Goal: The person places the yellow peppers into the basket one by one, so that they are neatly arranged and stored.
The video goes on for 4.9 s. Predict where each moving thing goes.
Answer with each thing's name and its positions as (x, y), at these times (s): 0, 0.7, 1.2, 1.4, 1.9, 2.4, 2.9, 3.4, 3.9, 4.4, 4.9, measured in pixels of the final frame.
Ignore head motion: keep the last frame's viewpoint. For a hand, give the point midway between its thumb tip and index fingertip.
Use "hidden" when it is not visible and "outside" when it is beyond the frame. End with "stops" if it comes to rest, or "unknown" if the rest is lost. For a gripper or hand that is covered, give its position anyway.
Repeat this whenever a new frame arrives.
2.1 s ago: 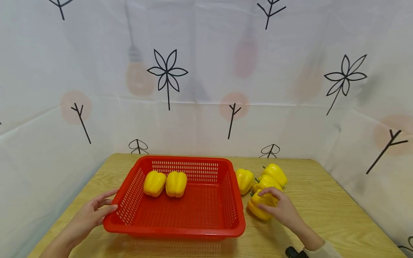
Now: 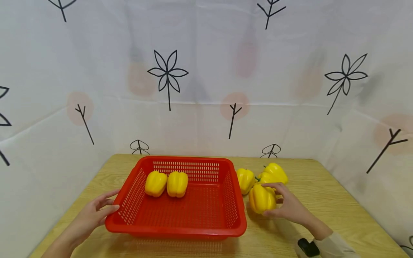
yellow bell pepper: (263, 199) (260, 184) (253, 176) (249, 173) (240, 170) (227, 165) (211, 163) (201, 164) (197, 171) (197, 180) (196, 184)
right hand: (269, 200) (266, 184) (260, 176) (256, 174) (246, 170) (233, 164) (217, 162) (205, 164) (201, 171) (201, 179) (200, 182)

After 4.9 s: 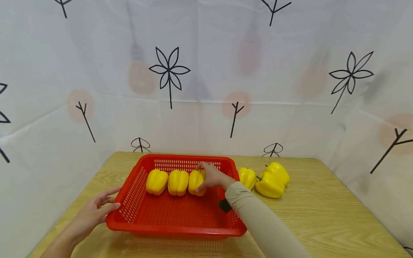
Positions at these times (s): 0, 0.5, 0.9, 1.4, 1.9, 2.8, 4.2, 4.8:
right hand: (201, 181) (203, 173) (204, 166) (209, 163) (217, 166) (236, 171) (250, 177) (247, 179)

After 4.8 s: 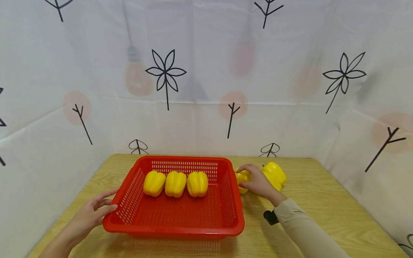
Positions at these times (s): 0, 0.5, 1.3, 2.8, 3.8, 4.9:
yellow bell pepper: (243, 181) (242, 181) (245, 194) (250, 172) (227, 167) (190, 174)
right hand: (244, 179) (245, 184) (247, 201) (255, 179) (233, 174) (196, 181)

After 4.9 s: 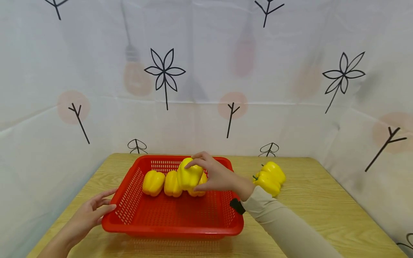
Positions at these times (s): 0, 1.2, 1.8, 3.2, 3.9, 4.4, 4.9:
yellow bell pepper: (190, 174) (160, 191) (152, 208) (145, 209) stops
right hand: (195, 181) (163, 195) (157, 211) (169, 186) (186, 182) (202, 181) (217, 180)

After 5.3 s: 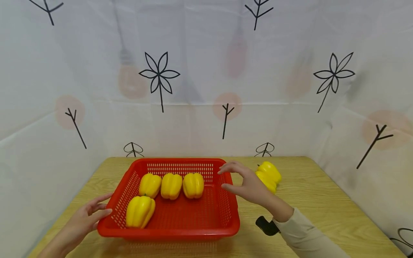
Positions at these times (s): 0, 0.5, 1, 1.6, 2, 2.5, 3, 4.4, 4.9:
yellow bell pepper: (266, 182) (266, 182) (266, 182) (260, 185) (257, 187) (256, 193) (257, 199) (253, 182) (246, 178)
right hand: (226, 182) (241, 188) (253, 191) (265, 187) (266, 185) (262, 189) (263, 191) (263, 175) (255, 171)

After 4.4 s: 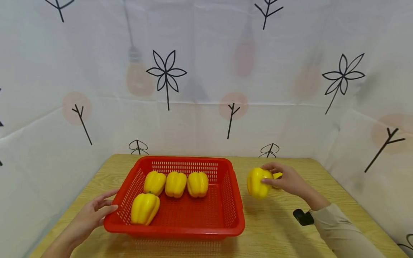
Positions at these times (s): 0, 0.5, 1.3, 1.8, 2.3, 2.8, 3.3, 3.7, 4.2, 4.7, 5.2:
yellow bell pepper: (259, 183) (253, 178) (232, 175) (217, 178) (202, 180) (187, 186) (176, 194) (177, 208) (168, 210) stops
right hand: (268, 176) (261, 172) (240, 169) (224, 171) (208, 174) (193, 180) (180, 190) (181, 203) (179, 200) (180, 185) (191, 186)

